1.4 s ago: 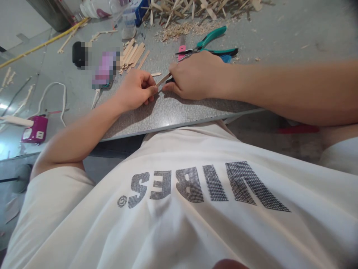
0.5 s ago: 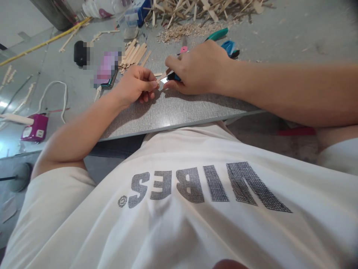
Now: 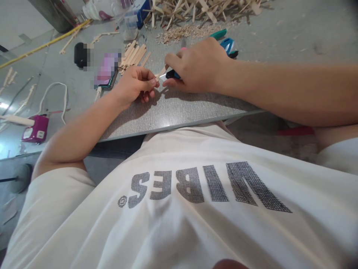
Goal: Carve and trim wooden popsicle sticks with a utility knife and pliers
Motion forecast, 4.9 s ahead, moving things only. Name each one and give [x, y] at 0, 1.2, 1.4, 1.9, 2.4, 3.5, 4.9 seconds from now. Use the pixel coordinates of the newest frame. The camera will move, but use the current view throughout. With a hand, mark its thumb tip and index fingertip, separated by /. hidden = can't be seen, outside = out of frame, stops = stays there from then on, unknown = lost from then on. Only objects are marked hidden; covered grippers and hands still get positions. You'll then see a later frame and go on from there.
blue and black utility knife: [198, 61] [190, 97] [190, 97] [191, 101] [192, 99] [191, 92] [196, 94]
wooden popsicle stick: [161, 74] [157, 68] [158, 67] [158, 70] [158, 66] stops
left hand: [166, 78]/[154, 86] [164, 75]/[154, 78] [165, 76]/[154, 80] [163, 81]/[156, 85] [170, 79]/[154, 85] [167, 80]/[154, 83] [160, 82]/[159, 78]
right hand: [164, 82]/[167, 65] [156, 78]/[165, 87] [156, 78]/[167, 87] [164, 79]/[169, 90] [157, 81]/[168, 89] [159, 71]/[167, 79] [166, 78]/[168, 86]

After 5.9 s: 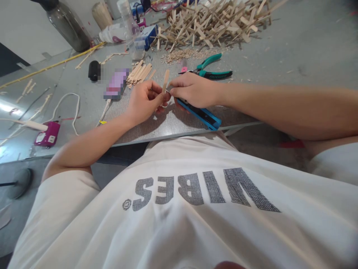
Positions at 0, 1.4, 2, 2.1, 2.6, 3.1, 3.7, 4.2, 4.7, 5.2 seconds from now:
blue and black utility knife: [195, 111] [201, 118] [201, 120] [204, 117] [202, 109] [199, 106] [199, 109] [199, 111] [198, 113] [198, 114]
wooden popsicle stick: [164, 87] [166, 92] [167, 93] [167, 93] [166, 89] [166, 85] [165, 85] [165, 86] stops
left hand: [167, 94]/[160, 95] [173, 101]/[162, 98] [173, 103]/[163, 100] [173, 103]/[163, 100] [174, 97]/[162, 94] [170, 93]/[161, 94] [168, 90]/[161, 92] [167, 92]/[161, 93] [171, 93]/[162, 93] [171, 93]/[161, 94]
right hand: [169, 97]/[173, 102] [166, 105]/[174, 109] [173, 105]/[177, 110] [173, 104]/[177, 109] [171, 97]/[176, 103] [167, 94]/[173, 102] [166, 98]/[174, 102] [169, 97]/[173, 104] [169, 101]/[172, 105] [166, 103]/[173, 106]

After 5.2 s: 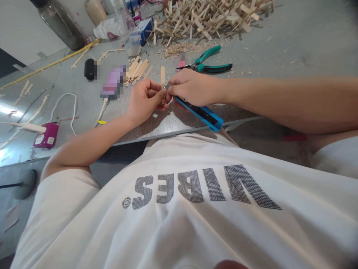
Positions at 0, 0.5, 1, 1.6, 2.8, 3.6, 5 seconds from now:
blue and black utility knife: [197, 111] [201, 115] [204, 112] [202, 104] [202, 97] [199, 96] [199, 93]
right hand: [164, 100]/[171, 103] [172, 99]/[176, 107] [173, 100]/[179, 107] [170, 93]/[174, 101] [170, 91]/[171, 91] [170, 88]/[171, 87] [167, 86]/[170, 86]

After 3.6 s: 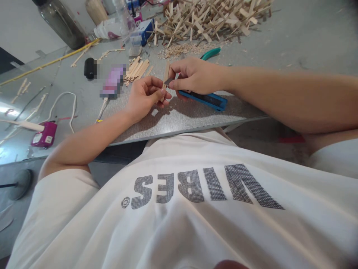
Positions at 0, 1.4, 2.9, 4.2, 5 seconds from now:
blue and black utility knife: [199, 96] [199, 93] [198, 91] [199, 93] [200, 76]
right hand: [170, 88]/[172, 87] [167, 85]/[171, 85] [166, 85]/[171, 85] [165, 89]/[172, 92] [176, 91]/[181, 85]

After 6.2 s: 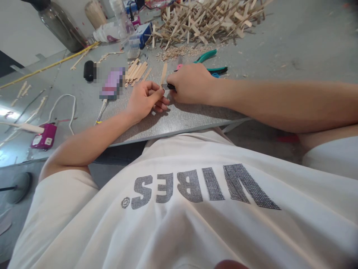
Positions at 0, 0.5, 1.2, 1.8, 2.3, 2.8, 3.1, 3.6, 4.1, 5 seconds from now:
blue and black utility knife: [195, 81] [191, 73] [193, 93] [194, 102] [193, 105] [194, 111] [196, 112] [197, 105] [196, 100] [193, 105]
right hand: [173, 92]/[178, 88] [170, 78]/[178, 69] [164, 82]/[166, 84] [165, 85]/[165, 87] [163, 87]/[164, 87] [160, 94]/[166, 93] [163, 94]/[167, 96] [167, 89]/[167, 91] [164, 85]/[166, 87] [163, 84]/[165, 83]

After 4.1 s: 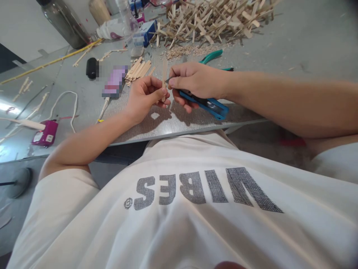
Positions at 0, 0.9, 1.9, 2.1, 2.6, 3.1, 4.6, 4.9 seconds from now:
blue and black utility knife: [200, 101] [197, 105] [203, 106] [203, 105] hidden hidden [197, 88] [197, 88]
wooden popsicle stick: [164, 78] [163, 78] [165, 90] [166, 95] [164, 100] stops
left hand: [168, 89]/[159, 89] [166, 87]/[159, 88] [169, 101]/[161, 97] [170, 102]/[163, 101] [161, 102]/[153, 107] [161, 107]/[154, 112] [160, 103]/[155, 111] [160, 103]/[154, 111]
right hand: [167, 84]/[170, 86] [166, 83]/[169, 83] [172, 95]/[170, 94] [173, 100]/[174, 96] [169, 104]/[175, 96] [173, 95]/[178, 98] [168, 98]/[171, 95] [168, 98]/[173, 95]

